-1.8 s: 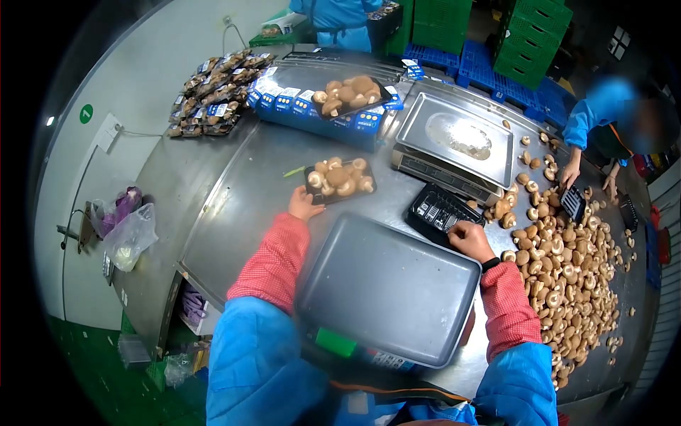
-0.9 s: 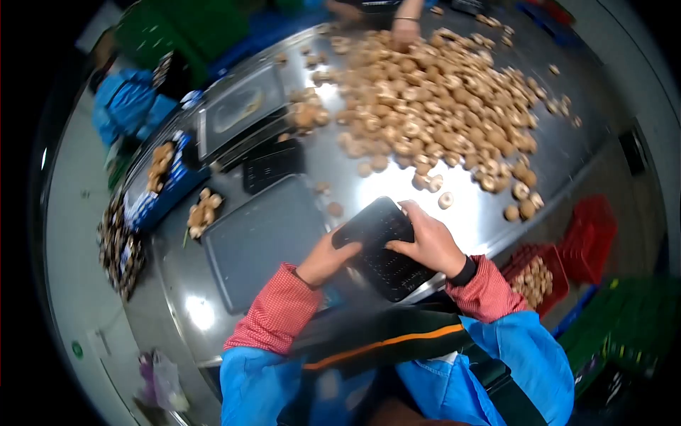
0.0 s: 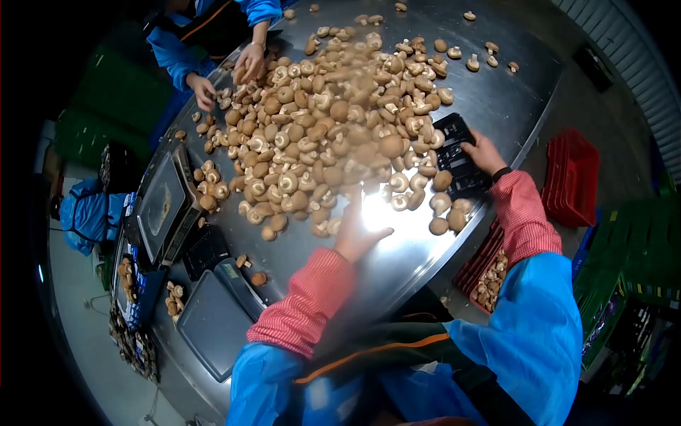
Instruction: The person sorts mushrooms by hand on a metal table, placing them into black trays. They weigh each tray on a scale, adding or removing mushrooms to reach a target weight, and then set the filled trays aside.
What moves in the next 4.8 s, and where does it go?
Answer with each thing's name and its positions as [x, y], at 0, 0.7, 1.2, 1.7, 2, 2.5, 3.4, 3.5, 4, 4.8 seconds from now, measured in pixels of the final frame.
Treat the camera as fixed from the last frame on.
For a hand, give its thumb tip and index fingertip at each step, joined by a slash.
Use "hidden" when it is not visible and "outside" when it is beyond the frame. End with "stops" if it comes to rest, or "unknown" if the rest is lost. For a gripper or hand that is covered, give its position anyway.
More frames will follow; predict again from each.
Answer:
black tray for mushrooms: [460, 157] [413, 189] [368, 226] [243, 306] [214, 332] [213, 334] [209, 331] [211, 337] stops
large brown mushroom: hidden hidden hidden [289, 284] [293, 275] [238, 312] [213, 347] [215, 348] [215, 348] [210, 361]
small brown mushroom: hidden hidden hidden hidden hidden hidden hidden hidden [243, 272] [211, 333]
left hand: [391, 231]/[361, 182] [399, 221]/[389, 189] [334, 266]/[305, 234] [229, 302]/[216, 284] [209, 328]/[196, 309] [192, 348]/[185, 334] [206, 350]/[196, 339] [198, 355]/[191, 345] [201, 364]/[187, 354] [212, 359]/[187, 352]
right hand: [461, 145]/[460, 133] [423, 172]/[418, 170] [392, 212]/[379, 209] [263, 302]/[265, 287] [297, 278]/[291, 257] [242, 322]/[235, 297] [218, 350]/[207, 349] [220, 311]/[210, 307] [238, 283]/[235, 270] [215, 331]/[206, 325]

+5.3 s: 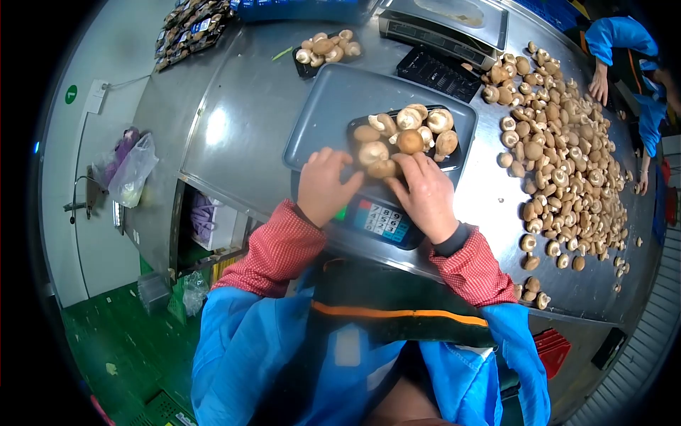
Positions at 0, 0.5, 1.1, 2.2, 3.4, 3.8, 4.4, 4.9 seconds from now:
black tray for mushrooms: [404, 142] [399, 138] [348, 90] [277, 47] [273, 55] stops
black tray for mushrooms: hidden hidden [441, 70] [466, 56] [575, 296] [571, 293] [570, 271] [554, 261]
large brown mushroom: [373, 153] [370, 145] [312, 90] hidden hidden hidden hidden hidden
small brown mushroom: [410, 142] [411, 138] [349, 83] hidden hidden hidden hidden hidden
left hand: [355, 174]/[348, 163] [351, 165]/[343, 156] [296, 112]/[295, 100] [293, 43]/[305, 38] [529, 239]/[544, 201] [530, 251]/[558, 216] [541, 256]/[565, 221] [563, 277]/[584, 246]
right hand: [393, 179]/[399, 159] [396, 167]/[401, 152] [464, 88]/[466, 87] [487, 106]/[491, 96] [590, 297]/[596, 293] [585, 293]/[591, 291] [580, 269]/[586, 263] [571, 264]/[567, 254]

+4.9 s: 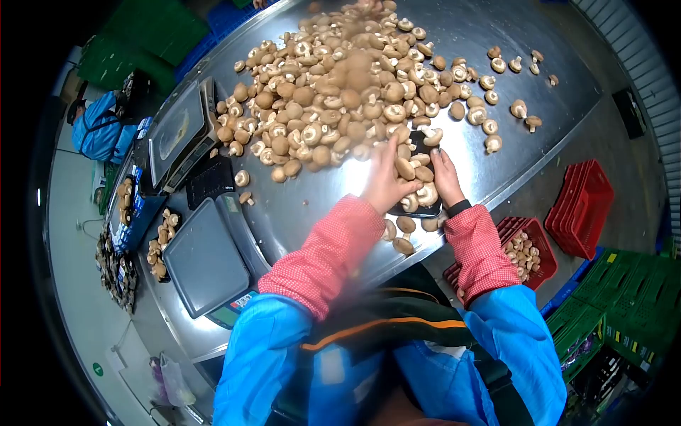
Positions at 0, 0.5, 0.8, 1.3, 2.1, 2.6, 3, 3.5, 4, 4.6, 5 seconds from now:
black tray for mushrooms: [416, 171] [377, 190] [295, 215] [191, 257] [180, 274] [180, 274] [192, 261] [201, 257] [185, 262] [183, 288] [180, 291]
black tray for mushrooms: hidden hidden hidden hidden hidden hidden hidden hidden [177, 206] [197, 188] [176, 189]
brown mushroom: hidden hidden [394, 193] [336, 187] [188, 264] [188, 264] [185, 267] [194, 261] [178, 265] hidden hidden
brown mushroom: hidden hidden hidden hidden [262, 188] [269, 223] [200, 255] [212, 255] [194, 262] hidden hidden
left hand: [418, 186]/[396, 136] [351, 193]/[333, 161] [272, 195]/[265, 181] [193, 240]/[186, 225] [163, 287]/[169, 276] [180, 272]/[169, 258] [191, 267]/[176, 251] [205, 294]/[196, 288] [180, 295]/[176, 288] [189, 313]/[185, 312] [176, 313]/[176, 312]
right hand: [435, 151]/[429, 146] [409, 171]/[398, 164] [318, 200]/[326, 183] [320, 211]/[324, 204] [268, 208]/[264, 195] [271, 229]/[263, 209] [207, 260]/[198, 257] [209, 229]/[208, 223] [189, 203]/[191, 197] [212, 197]/[214, 192] [192, 189]/[192, 185]

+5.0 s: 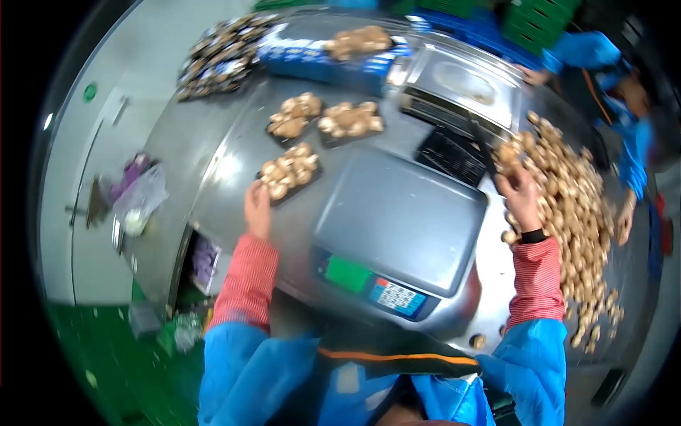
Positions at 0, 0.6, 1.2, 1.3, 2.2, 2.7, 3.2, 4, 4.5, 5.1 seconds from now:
black tray for mushrooms: [484, 152] [505, 324] [564, 350] [572, 348] [557, 312] [550, 321] [543, 328] [526, 321] [510, 310] [522, 319]
brown mushroom: hidden hidden hidden hidden hidden hidden hidden [522, 345] [530, 342] [535, 310]
left hand: [264, 188]/[259, 182] [502, 309]/[503, 302] [540, 310]/[538, 282] [546, 316]/[547, 283] [549, 333]/[573, 300] [563, 304]/[559, 280] [544, 305]/[543, 287] [530, 301]/[531, 284] [509, 288]/[508, 271] [521, 289]/[523, 275]
right hand: [498, 179]/[501, 177] [512, 321]/[526, 301] [572, 351]/[576, 349] [578, 351]/[582, 350] [568, 314]/[561, 305] [560, 326]/[555, 316] [544, 340]/[548, 337] [524, 343]/[539, 335] [522, 345]/[535, 335] [531, 325]/[546, 317]

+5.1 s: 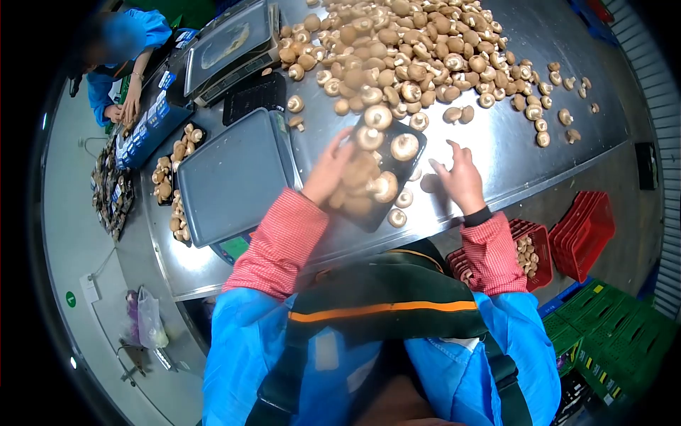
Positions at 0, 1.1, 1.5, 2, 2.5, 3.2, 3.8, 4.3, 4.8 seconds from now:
black tray for mushrooms: [378, 170] [224, 188] [224, 188] [224, 188] [234, 177] [240, 169] [232, 175] [216, 169] [155, 116]
large brown mushroom: [431, 183] [431, 183] [431, 183] [431, 183] [431, 183] [431, 183] [259, 172] [233, 170] [146, 119]
brown mushroom: hidden [256, 168] [269, 203] [272, 195] [329, 166] hidden hidden hidden hidden
left hand: [351, 144]/[353, 129] [192, 182]/[194, 171] [186, 221]/[190, 211] [216, 228]/[214, 226] [229, 219]/[223, 215] [224, 220]/[221, 214] [228, 211]/[223, 210] [201, 204]/[198, 198] [153, 147]/[149, 144]
right hand: [433, 162]/[449, 141] [247, 175]/[236, 154] [279, 158]/[277, 145] [265, 205]/[260, 190] [317, 171]/[318, 160] [259, 126]/[266, 115] [243, 171]/[242, 164] [259, 102]/[262, 99] [256, 115]/[261, 110]

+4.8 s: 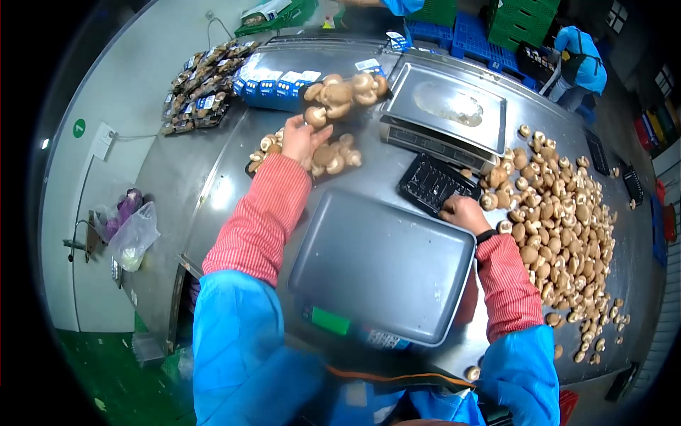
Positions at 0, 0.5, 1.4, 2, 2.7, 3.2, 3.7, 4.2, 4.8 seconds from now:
black tray for mushrooms: [343, 98] [340, 76] [340, 76] [340, 76] [340, 76] [340, 76] [340, 76] [340, 76] hidden
black tray for mushrooms: [438, 186] [461, 174] [541, 367] [548, 326] [529, 335] [529, 343] [462, 294] [411, 267] [411, 267]
brown mushroom: hidden hidden hidden hidden hidden hidden hidden [452, 267] [441, 256]
left hand: [312, 127]/[306, 116] [346, 127]/[355, 132] [533, 294]/[511, 260] [518, 312]/[527, 266] [527, 350]/[554, 323] [538, 345]/[537, 313] [474, 277]/[469, 262] [400, 227]/[402, 212] [346, 286]/[341, 267]
right hand: [442, 214]/[447, 212] [470, 197]/[474, 197] [555, 369]/[561, 365] [561, 324]/[565, 320] [551, 335]/[548, 324] [553, 350]/[546, 336] [517, 323]/[515, 314] [474, 308]/[483, 294] [435, 289]/[456, 278]

